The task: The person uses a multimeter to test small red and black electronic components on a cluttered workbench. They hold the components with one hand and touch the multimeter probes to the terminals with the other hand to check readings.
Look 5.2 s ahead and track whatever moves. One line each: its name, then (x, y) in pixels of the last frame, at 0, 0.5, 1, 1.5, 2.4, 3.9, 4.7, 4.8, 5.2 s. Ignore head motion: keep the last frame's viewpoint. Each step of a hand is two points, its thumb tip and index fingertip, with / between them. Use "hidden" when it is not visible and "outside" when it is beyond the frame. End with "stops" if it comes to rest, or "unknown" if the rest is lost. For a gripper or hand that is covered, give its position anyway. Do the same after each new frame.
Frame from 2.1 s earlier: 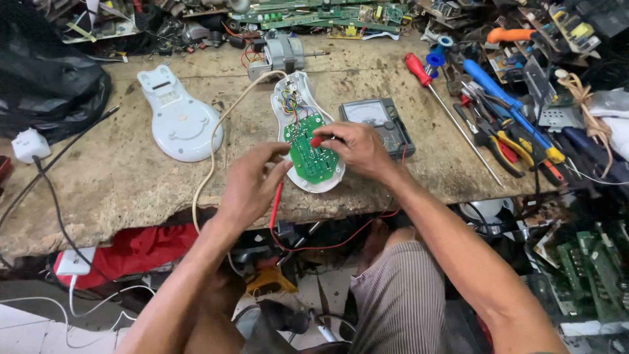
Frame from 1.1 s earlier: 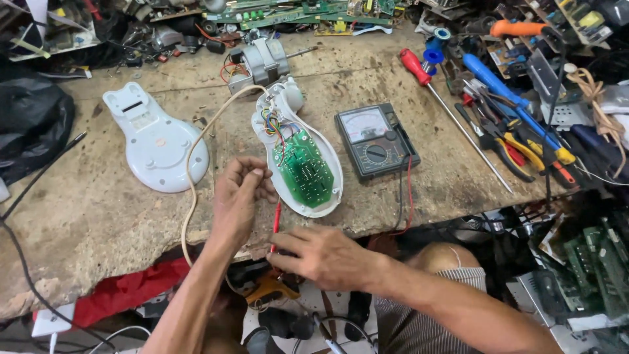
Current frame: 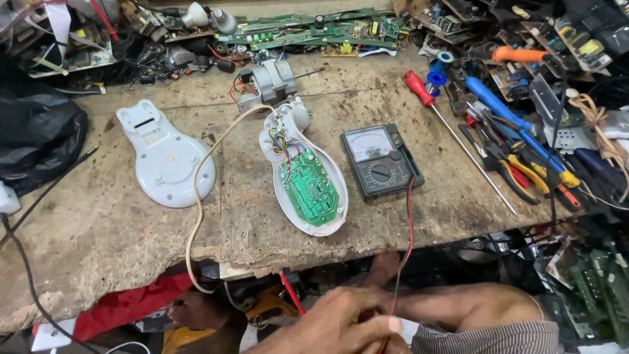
red multimeter probe: (307, 256) (353, 263) (435, 274) (408, 264) (369, 251) (334, 280) (364, 259) stops
black multimeter probe: hidden hidden (390, 293) (374, 258) (370, 239) (344, 252) (380, 233) (379, 234) (378, 238)
red film capacitor: hidden hidden hidden hidden hidden (313, 203) (314, 213) stops
left hand: (395, 320)/(389, 324) (404, 286)/(405, 289) (404, 327)/(375, 326) (358, 259)/(356, 243) (336, 244)/(320, 266) (304, 210)/(305, 197) (313, 217)/(315, 201) (314, 217)/(316, 202) (318, 219)/(323, 203)

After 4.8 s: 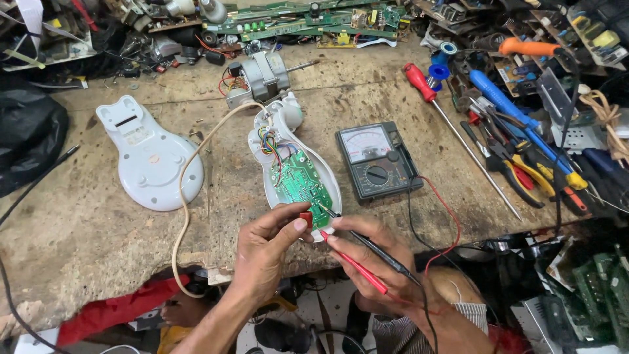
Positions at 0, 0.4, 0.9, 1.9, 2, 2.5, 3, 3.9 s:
red multimeter probe: (357, 265) (355, 265) (364, 263) (369, 241) (369, 241) (372, 240) (360, 261) (354, 262)
black multimeter probe: (374, 246) (372, 250) (382, 247) (379, 224) (379, 225) (381, 225) (377, 241) (373, 247)
left hand: (305, 224)/(308, 206) (309, 227)/(315, 209) (307, 227)/(309, 212) (318, 229)/(309, 226) (318, 230)/(309, 226) (319, 230)/(309, 226) (302, 217)/(300, 202) (304, 219)/(304, 208)
right hand: (339, 254)/(330, 239) (336, 253)/(329, 240) (341, 251)/(339, 236) (342, 237)/(341, 220) (341, 237)/(340, 220) (345, 235)/(342, 220) (341, 249)/(334, 236) (335, 249)/(329, 237)

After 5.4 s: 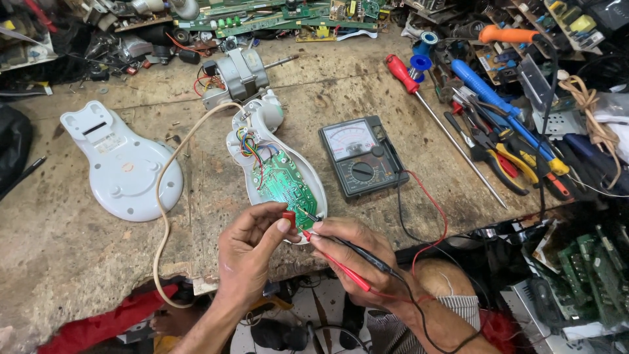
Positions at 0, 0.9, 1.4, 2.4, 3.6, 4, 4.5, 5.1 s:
red multimeter probe: (340, 265) (354, 235) (353, 233) (386, 221) (382, 217) stops
black multimeter probe: (360, 251) (360, 216) (358, 217) (396, 208) (392, 204) stops
red film capacitor: (289, 220) (296, 222) (297, 223) hidden (223, 189) stops
left hand: (286, 224)/(285, 204) (298, 234)/(292, 226) (300, 236)/(293, 225) (232, 185)/(230, 167) (95, 77)/(89, 73) (134, 68)/(136, 60) (143, 73)/(144, 74) (118, 74)/(123, 69)
right hand: (317, 250)/(314, 240) (329, 239)/(323, 220) (328, 235)/(323, 220) (365, 217)/(359, 205) (361, 217)/(360, 202) stops

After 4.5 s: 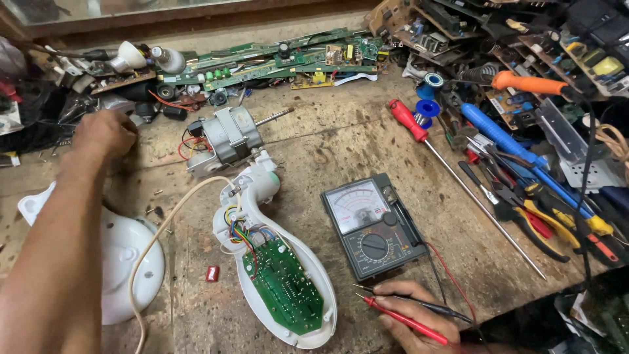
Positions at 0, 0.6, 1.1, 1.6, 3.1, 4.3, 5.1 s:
red multimeter probe: (409, 322) (408, 320) (407, 319) (408, 318) outside outside outside
black multimeter probe: (421, 302) (420, 302) (420, 302) (418, 301) (418, 346) (365, 353) outside
black box capacitor: hidden hidden hidden hidden hidden (248, 294) (236, 303)
left hand: (126, 135)/(128, 134) (98, 138)/(104, 130) (103, 138)/(111, 146) (91, 129)/(84, 141) (227, 301)/(220, 309) (250, 309)/(249, 280) (253, 292)/(250, 285)
right hand: (382, 316)/(379, 298) (381, 315)/(378, 298) (380, 314)/(378, 299) (382, 314)/(377, 298) outside outside outside

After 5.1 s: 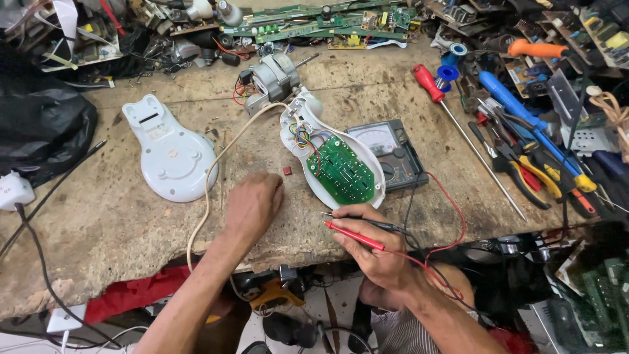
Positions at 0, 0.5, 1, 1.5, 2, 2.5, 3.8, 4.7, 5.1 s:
red multimeter probe: (357, 236) (378, 228) (372, 232) (377, 239) (427, 177) (427, 169) (347, 263) (361, 249) (361, 248)
black multimeter probe: (369, 222) (380, 211) (376, 213) (382, 221) (438, 163) (442, 161) (352, 248) (381, 234) (384, 236)
analog multimeter: (388, 155) (388, 155) (388, 155) (388, 155) (385, 148) (401, 151) stops
red film capacitor: hidden (309, 207) (321, 219) (321, 229) (323, 229) (317, 226) (324, 216) (329, 221) (332, 222)
left hand: (281, 196)/(279, 192) (304, 209)/(308, 200) (318, 222)/(322, 214) (316, 234)/(323, 225) (320, 232)/(325, 226) (314, 227)/(317, 220) (322, 222)/(317, 215) (328, 229)/(321, 224) (330, 232)/(322, 228)
right hand: (335, 232)/(331, 224) (354, 226)/(350, 213) (347, 233)/(344, 219) (354, 241)/(350, 227) (407, 168)/(405, 157) (424, 154)/(421, 145) (327, 265)/(322, 255) (341, 242)/(341, 227) (340, 239)/(343, 223)

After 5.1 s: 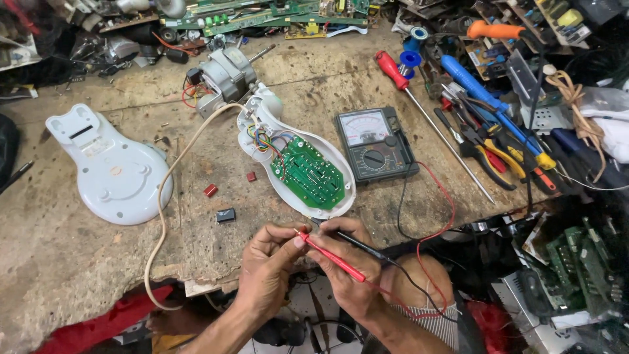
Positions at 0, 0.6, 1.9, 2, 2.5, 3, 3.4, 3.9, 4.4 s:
red multimeter probe: (335, 259) (337, 258) (356, 252) (356, 252) (357, 253) (337, 248) (332, 253) (319, 263) (328, 254)
black multimeter probe: (358, 244) (354, 246) (359, 239) (358, 239) (365, 235) (352, 236) (348, 240) (344, 245) (349, 240)
left hand: (302, 241)/(293, 237) (301, 240)/(292, 235) (301, 245)/(301, 240) (301, 246)/(301, 240) (295, 233)/(294, 226) (301, 241)/(306, 221) (303, 238)/(306, 220) (298, 234)/(305, 215) (293, 230)/(304, 214)
right hand: (312, 251)/(313, 234) (315, 248)/(314, 236) (331, 256)/(328, 243) (331, 255)/(328, 243) (331, 246)/(329, 232) (316, 240)/(314, 226) (310, 241)/(308, 228) (310, 242)/(301, 231) (313, 236)/(310, 224)

